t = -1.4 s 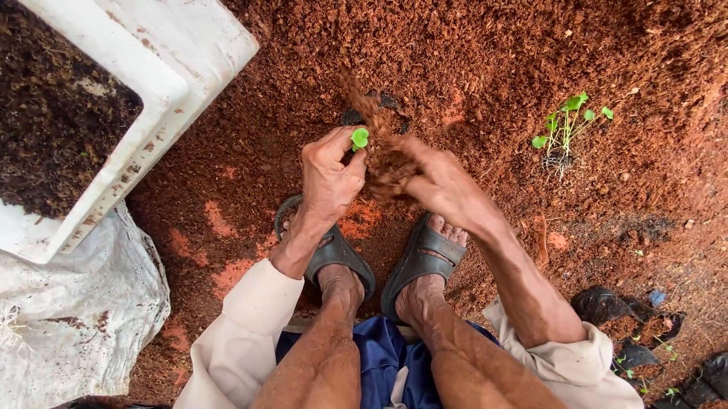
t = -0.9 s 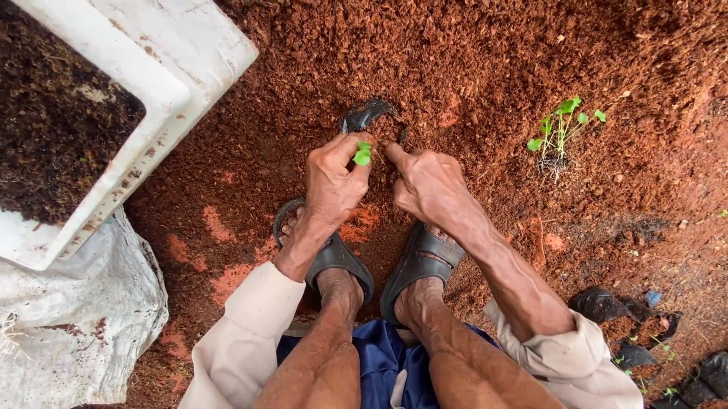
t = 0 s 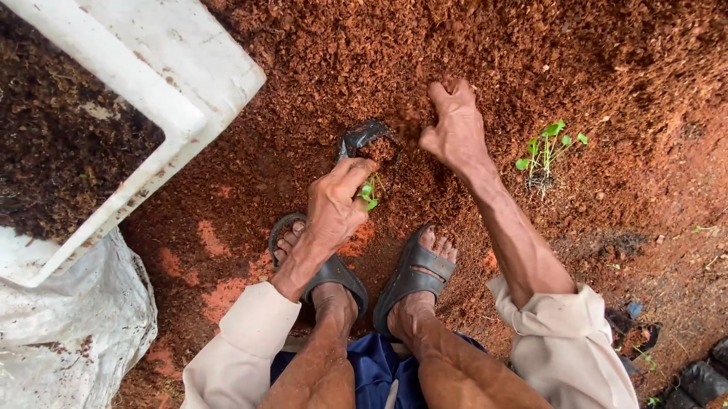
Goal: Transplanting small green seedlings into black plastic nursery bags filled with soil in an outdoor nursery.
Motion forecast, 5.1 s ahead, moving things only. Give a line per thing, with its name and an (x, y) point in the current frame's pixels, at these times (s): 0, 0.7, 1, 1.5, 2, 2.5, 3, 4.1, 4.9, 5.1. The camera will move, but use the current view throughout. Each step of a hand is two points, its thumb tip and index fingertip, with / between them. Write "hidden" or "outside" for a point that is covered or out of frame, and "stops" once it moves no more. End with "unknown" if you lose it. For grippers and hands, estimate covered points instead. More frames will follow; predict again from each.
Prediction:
small green seedling: (369, 193) (378, 199) (379, 199) (380, 200) (395, 201) (336, 186) stops
black plastic nursery bag: (370, 150) (370, 150) (370, 150) (377, 154) (372, 170) (366, 166) stops
left hand: (361, 190)/(375, 173) (360, 187)/(377, 175) (356, 185)/(374, 168) (359, 152)/(363, 131) (348, 188)/(348, 167) (342, 170)/(336, 156) (352, 182)/(334, 146) (347, 178)/(345, 143) (352, 184)/(338, 154) (350, 187)/(337, 153)
right hand: (426, 127)/(432, 84) (411, 176)/(386, 146) (422, 168)/(391, 142) (405, 192)/(404, 163) (408, 164)/(386, 149) (430, 185)/(423, 154) (420, 200)/(406, 161) (386, 187)/(363, 155) (452, 193)/(450, 170) (442, 203)/(435, 182)

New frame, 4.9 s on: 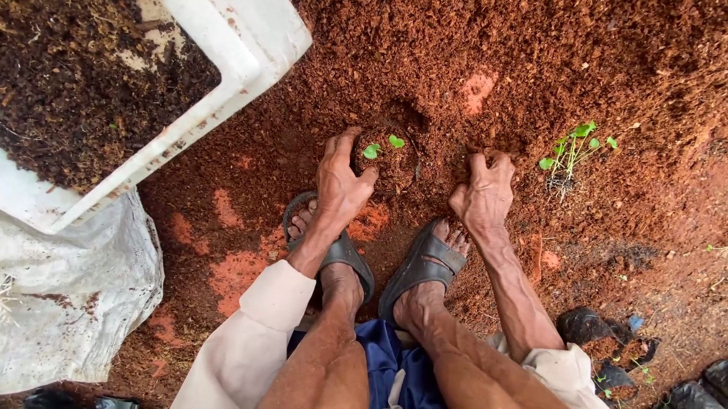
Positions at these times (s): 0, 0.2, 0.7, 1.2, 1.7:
left hand: (372, 169)/(360, 137) (369, 172)/(358, 137) (371, 175)/(365, 137) (366, 170)/(375, 154) (334, 178)/(336, 151)
right hand: (469, 187)/(469, 164) (460, 196)/(454, 174) (427, 202)/(405, 172) (422, 188)/(395, 158) (413, 181)/(413, 150)

